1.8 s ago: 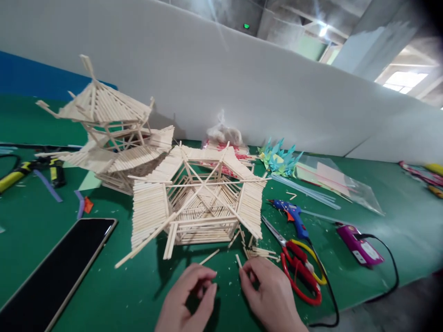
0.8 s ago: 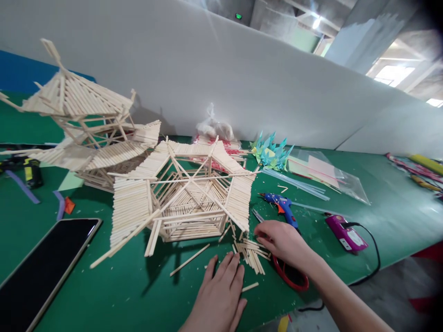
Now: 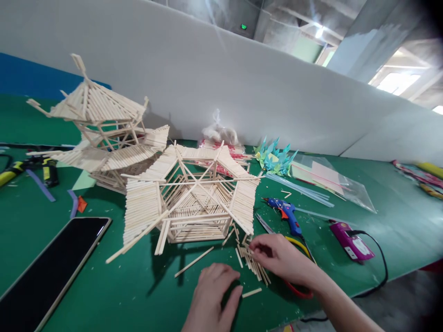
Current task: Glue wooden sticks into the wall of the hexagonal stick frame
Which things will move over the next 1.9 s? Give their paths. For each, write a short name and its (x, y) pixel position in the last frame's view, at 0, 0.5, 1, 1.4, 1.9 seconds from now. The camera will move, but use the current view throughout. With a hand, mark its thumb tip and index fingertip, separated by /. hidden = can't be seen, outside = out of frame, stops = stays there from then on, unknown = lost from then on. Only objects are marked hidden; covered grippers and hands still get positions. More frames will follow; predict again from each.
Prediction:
short wooden stick: (248, 249) (204, 279) (171, 247) (166, 242) (165, 240)
left hand: (239, 288)/(245, 279) (203, 265)/(202, 274) (167, 267)/(166, 258) (166, 263)/(164, 255) (167, 260)/(164, 255)
right hand: (255, 253)/(252, 259) (201, 281)/(206, 286) (172, 245)/(181, 256) (166, 240)/(173, 252) (164, 238)/(170, 250)

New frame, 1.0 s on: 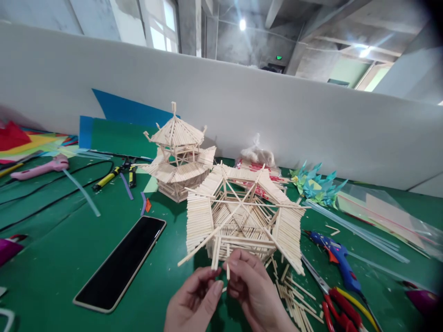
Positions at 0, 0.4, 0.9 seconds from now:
short wooden stick: (228, 262) (222, 255) (221, 253)
right hand: (229, 260)/(235, 273) (224, 254)/(228, 267) (222, 251)/(225, 264)

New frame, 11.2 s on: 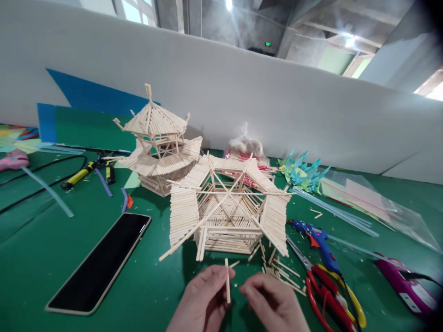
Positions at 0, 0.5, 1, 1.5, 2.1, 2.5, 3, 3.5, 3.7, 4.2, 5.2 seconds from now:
short wooden stick: (228, 280) (221, 262) (209, 247) stops
right hand: (252, 292)/(248, 301) (221, 266)/(225, 281) (208, 252)/(215, 264) (206, 249)/(209, 260) (206, 248)/(210, 260) (205, 249)/(210, 259) (204, 248)/(209, 260) (205, 248)/(211, 261) (205, 248)/(210, 260) stops

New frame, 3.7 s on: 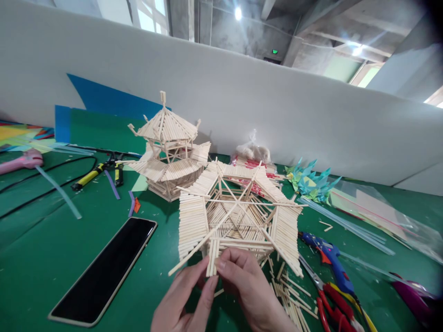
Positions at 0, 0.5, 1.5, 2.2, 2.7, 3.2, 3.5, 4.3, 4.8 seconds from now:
left hand: (212, 280)/(211, 262) (212, 281)/(211, 262) (214, 279)/(211, 259) (213, 280)/(209, 261) (214, 280)/(210, 260) (213, 279)/(211, 261) (212, 279)/(212, 261) (213, 279)/(211, 260) (209, 281)/(202, 259)
right hand: (217, 262)/(221, 276) (216, 261)/(221, 276) (218, 258)/(222, 276) (219, 258)/(223, 277) (219, 251)/(222, 270) (218, 252)/(223, 272) (219, 251)/(223, 270) (219, 251)/(223, 271) (225, 256)/(221, 274)

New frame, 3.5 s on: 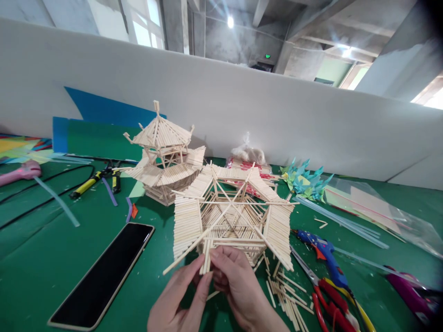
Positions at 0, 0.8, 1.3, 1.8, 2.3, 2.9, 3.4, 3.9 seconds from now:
short wooden stick: hidden hidden hidden hidden hidden hidden (290, 273) (278, 294)
left hand: (206, 277)/(205, 260) (207, 277)/(205, 260) (203, 280)/(196, 259) unknown
right hand: (211, 250)/(216, 268) (211, 250)/(216, 269) (217, 254)/(214, 272) (304, 319)/(303, 329) (319, 312)/(313, 309) (311, 300)/(301, 296) (298, 281)/(288, 276) (278, 297)/(277, 295)

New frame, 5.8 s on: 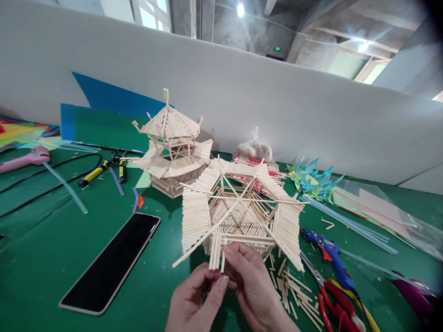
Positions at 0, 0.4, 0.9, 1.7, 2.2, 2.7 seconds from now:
left hand: (231, 279)/(231, 282) (228, 274)/(231, 267) (228, 274)/(228, 274) (229, 270)/(228, 261) (234, 270)/(230, 260) (227, 267)/(229, 262)
right hand: (226, 248)/(230, 263) (224, 245)/(228, 258) (224, 244)/(226, 259) (225, 244)/(231, 262) (231, 246)/(227, 260) (337, 287)/(332, 279)

